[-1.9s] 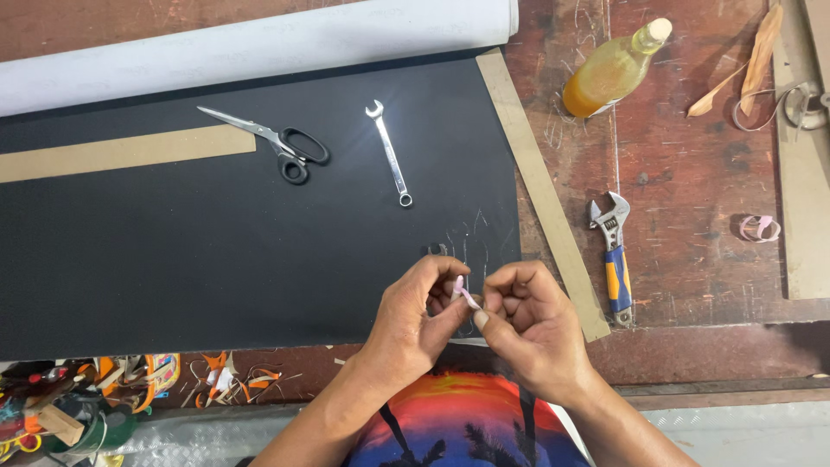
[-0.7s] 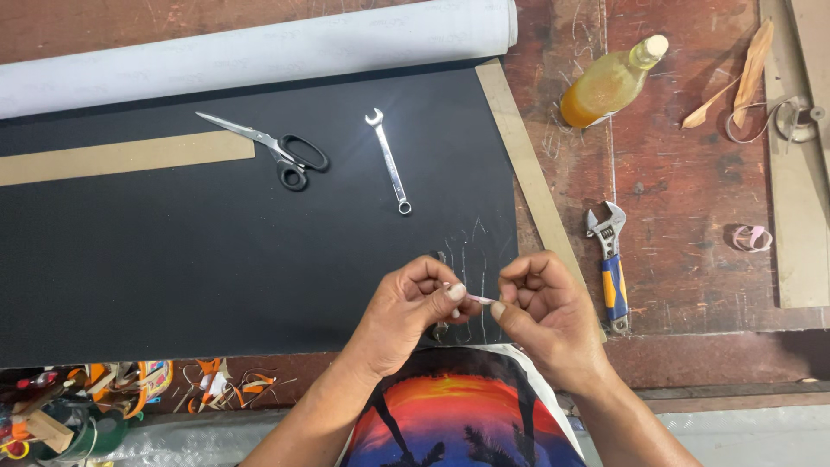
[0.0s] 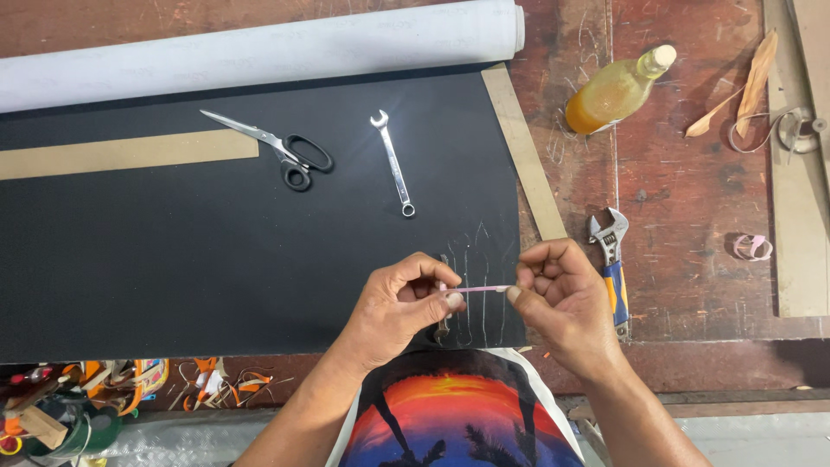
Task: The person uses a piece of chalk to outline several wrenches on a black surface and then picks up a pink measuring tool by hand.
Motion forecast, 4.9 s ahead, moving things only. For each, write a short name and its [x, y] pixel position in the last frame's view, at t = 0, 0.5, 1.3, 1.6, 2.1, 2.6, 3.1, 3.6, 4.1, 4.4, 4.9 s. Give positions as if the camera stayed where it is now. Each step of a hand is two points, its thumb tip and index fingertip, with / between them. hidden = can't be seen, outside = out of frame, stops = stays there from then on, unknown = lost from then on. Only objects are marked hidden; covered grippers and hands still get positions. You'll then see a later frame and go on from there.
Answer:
pink paper-wrapped chalk stick: [444, 289] [442, 289] [441, 289] [428, 282] [420, 279] [422, 278] [414, 271] [409, 268] [405, 265] [395, 257] [392, 256]
long pink paper strip: [479, 289] [483, 285] [486, 284] [478, 282] [475, 280] [478, 276] [473, 268] [475, 262] [474, 256] [471, 252] [472, 249]
left hand: [454, 300]/[454, 287] [459, 306]/[459, 289] [439, 301]/[451, 278] [443, 296]/[446, 275] [436, 290]/[439, 270] [424, 292]/[435, 262] [414, 281]/[425, 255] [408, 273]/[421, 251] [404, 270]/[414, 247] [404, 266]/[410, 242] [397, 264]/[404, 240]
right hand: [512, 292]/[524, 260] [523, 284]/[536, 254] [533, 282]/[545, 249] [535, 285]/[547, 251] [536, 286]/[550, 252] [544, 276]/[562, 244] [546, 269]/[563, 236] [554, 260]/[572, 229] [561, 254]/[579, 225] [563, 254]/[581, 222] [571, 252]/[589, 219]

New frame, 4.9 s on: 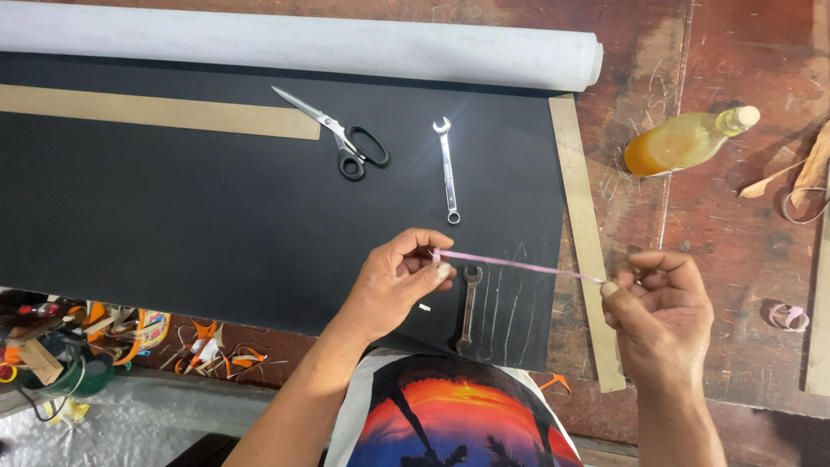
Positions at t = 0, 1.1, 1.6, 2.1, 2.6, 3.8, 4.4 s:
pink paper-wrapped chalk stick: [437, 258] [429, 255] [427, 252] [440, 272] [407, 252] [485, 290] [491, 290]
long pink paper strip: [521, 266] [527, 263] [532, 263] [544, 280] [699, 259] [636, 314] [636, 314]
left hand: [441, 267]/[451, 246] [440, 266]/[447, 243] [432, 262]/[440, 240] [438, 267]/[451, 248] [399, 255]/[411, 236] [498, 303]/[494, 277] [496, 305]/[497, 281]
right hand: [612, 289]/[635, 261] [628, 285]/[658, 258] [642, 283]/[671, 255] [675, 295]/[701, 281] [715, 274]/[734, 264] [497, 293]/[531, 253] [498, 290]/[532, 253]

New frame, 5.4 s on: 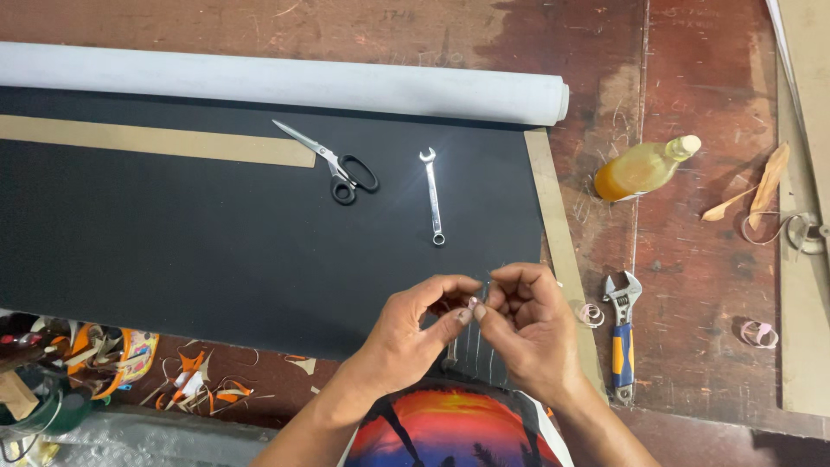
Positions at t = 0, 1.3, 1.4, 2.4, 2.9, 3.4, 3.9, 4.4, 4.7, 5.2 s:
pink paper-wrapped chalk stick: [471, 305] [474, 304] [469, 302] [464, 297] [473, 279] [472, 284] [460, 284] [459, 292] [461, 279] [454, 283]
thin pink paper strip: hidden [496, 308] [494, 308] [506, 311] [496, 307] [483, 322] [481, 325] [497, 320] [495, 318] [486, 329]
left hand: [474, 315]/[479, 291] [479, 314]/[482, 310] [482, 309]/[475, 306] [474, 302]/[481, 303] [473, 285]/[484, 276] [481, 293]/[475, 281] [481, 292]/[470, 288] [470, 298]/[470, 284] [471, 290]/[466, 282] [473, 290]/[463, 285]
right hand: [481, 313]/[496, 278] [509, 320]/[525, 283] [508, 324]/[524, 286] [530, 321]/[549, 281] [517, 330]/[536, 291] [489, 360]/[500, 322] [492, 369]/[505, 330] [522, 352]/[543, 313] [515, 359]/[538, 322] [504, 375]/[523, 336]

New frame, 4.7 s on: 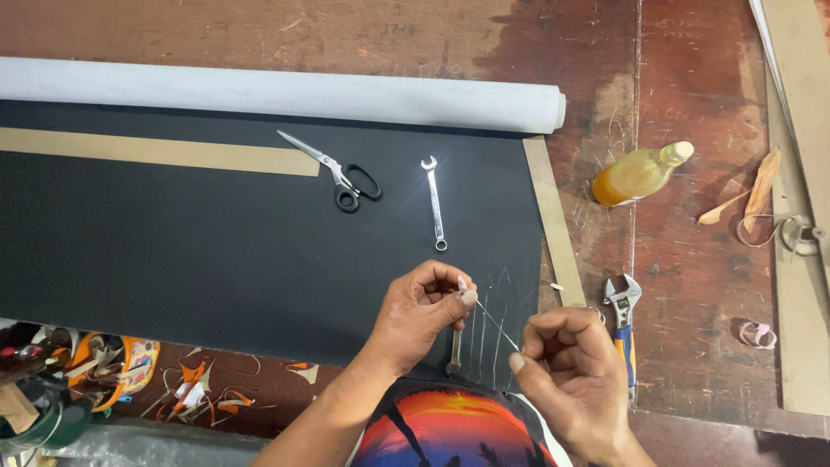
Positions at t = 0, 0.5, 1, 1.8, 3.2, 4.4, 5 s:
pink paper-wrapped chalk stick: [462, 285] [455, 289] [447, 291] [444, 290] [460, 310] [475, 327] [469, 332]
thin pink paper strip: [495, 323] [487, 334] [477, 347] hidden hidden hidden hidden
left hand: [472, 296]/[466, 289] [473, 296]/[464, 291] [473, 295]/[446, 299] [464, 297]/[453, 291] [461, 304]/[474, 298] [476, 342]/[481, 314] [464, 329]/[482, 322]
right hand: [516, 363]/[538, 326] [505, 379]/[523, 340] [491, 395]/[505, 359] [572, 330]/[580, 316] [472, 340]/[477, 334] [487, 336]/[486, 331] [495, 343]/[490, 345]

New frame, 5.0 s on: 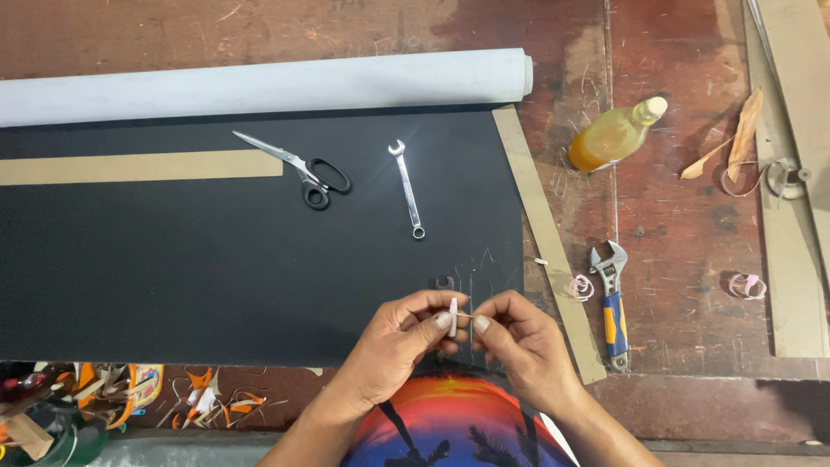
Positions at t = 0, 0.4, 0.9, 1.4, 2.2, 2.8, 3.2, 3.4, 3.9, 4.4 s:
pink paper-wrapped chalk stick: [453, 317] [452, 309] [460, 306] [460, 301] [461, 293] [470, 291] [473, 293] [472, 292] [465, 292] [459, 288]
left hand: [447, 314]/[466, 303] [448, 313]/[462, 290] [456, 314]/[466, 302] [456, 308]/[462, 295] [452, 303]/[462, 282] [458, 306]/[464, 292] [461, 309]/[465, 293] [459, 309]/[464, 291] [452, 299]/[464, 286] [452, 296]/[463, 281]
right hand: [482, 324]/[477, 325] [477, 325]/[471, 323] [481, 317]/[477, 319] [475, 322]/[473, 322] [484, 311]/[479, 305] [474, 302]/[471, 295] [479, 301]/[470, 296] [478, 303]/[470, 297] [479, 301]/[474, 301] [481, 305]/[478, 306]

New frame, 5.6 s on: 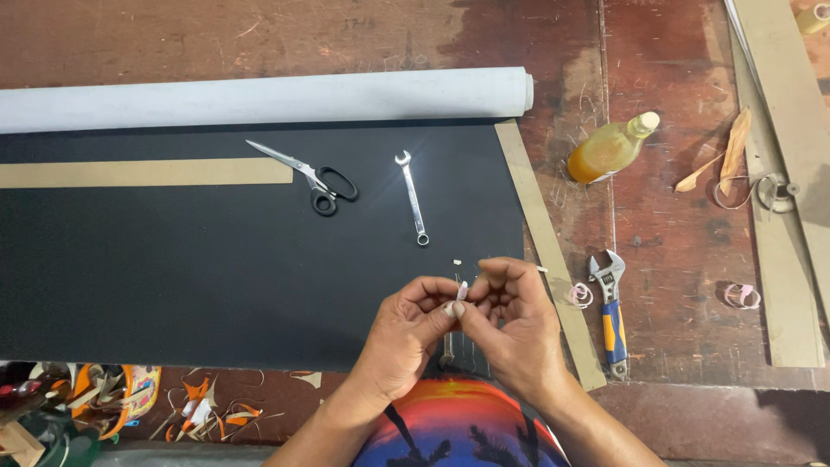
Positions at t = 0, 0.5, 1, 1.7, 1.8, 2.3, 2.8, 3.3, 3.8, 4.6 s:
pink paper-wrapped chalk stick: [462, 293] [463, 296] [456, 291] [461, 291] [458, 291] [452, 288] [445, 284] [456, 292] [466, 320] [468, 316]
left hand: [455, 306]/[460, 293] [457, 306]/[463, 295] [457, 308]/[452, 282] [462, 310]/[467, 288] [460, 309]/[465, 287] [456, 305]/[457, 283] [447, 298]/[453, 282] [458, 306]/[461, 291] [465, 335]/[456, 321] [467, 334]/[456, 325]
right hand: [460, 308]/[483, 266] [463, 306]/[479, 276] [465, 313]/[487, 280] [460, 308]/[481, 271] [466, 308]/[483, 270] [468, 302]/[467, 302] [467, 311]/[459, 295] [475, 322]/[479, 308] [476, 328]/[484, 274] [476, 326]/[482, 287]

